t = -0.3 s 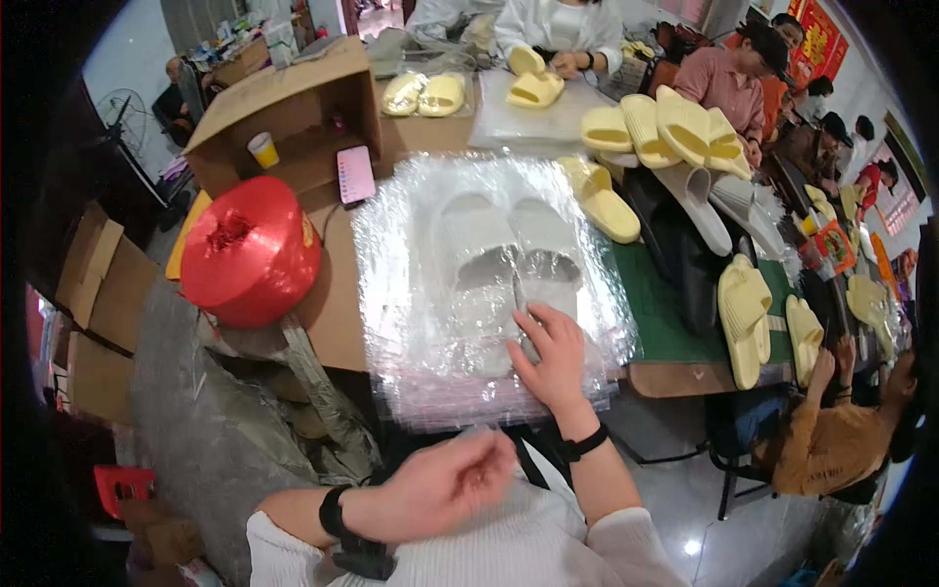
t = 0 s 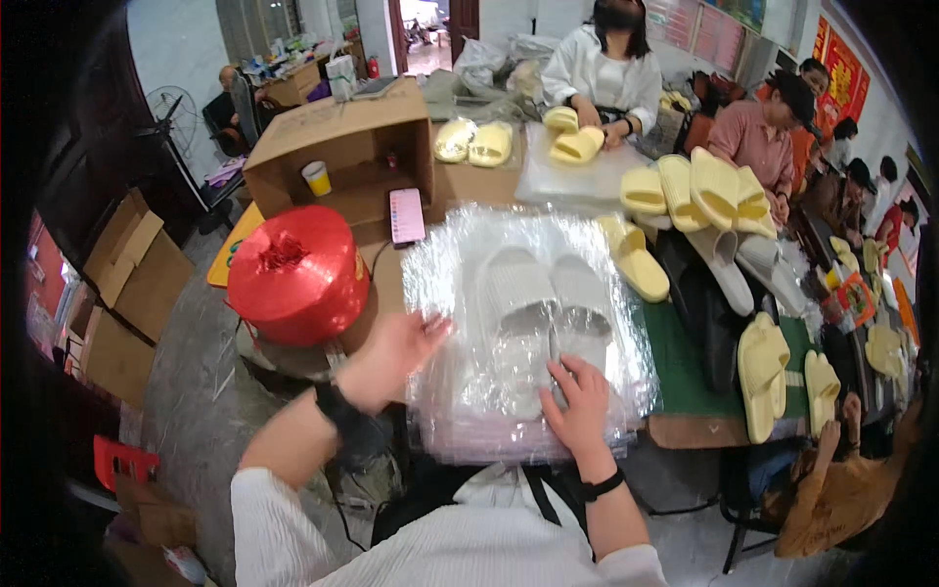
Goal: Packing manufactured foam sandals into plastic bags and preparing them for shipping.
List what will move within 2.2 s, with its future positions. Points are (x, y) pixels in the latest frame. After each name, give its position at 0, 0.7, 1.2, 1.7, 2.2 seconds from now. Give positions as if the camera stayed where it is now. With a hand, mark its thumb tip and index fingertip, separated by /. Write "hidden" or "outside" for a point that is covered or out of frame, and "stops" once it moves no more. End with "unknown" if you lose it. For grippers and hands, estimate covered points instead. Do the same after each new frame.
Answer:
left hand: (416, 314)/(424, 314) (516, 388)/(530, 359) (509, 383)/(516, 362) stops

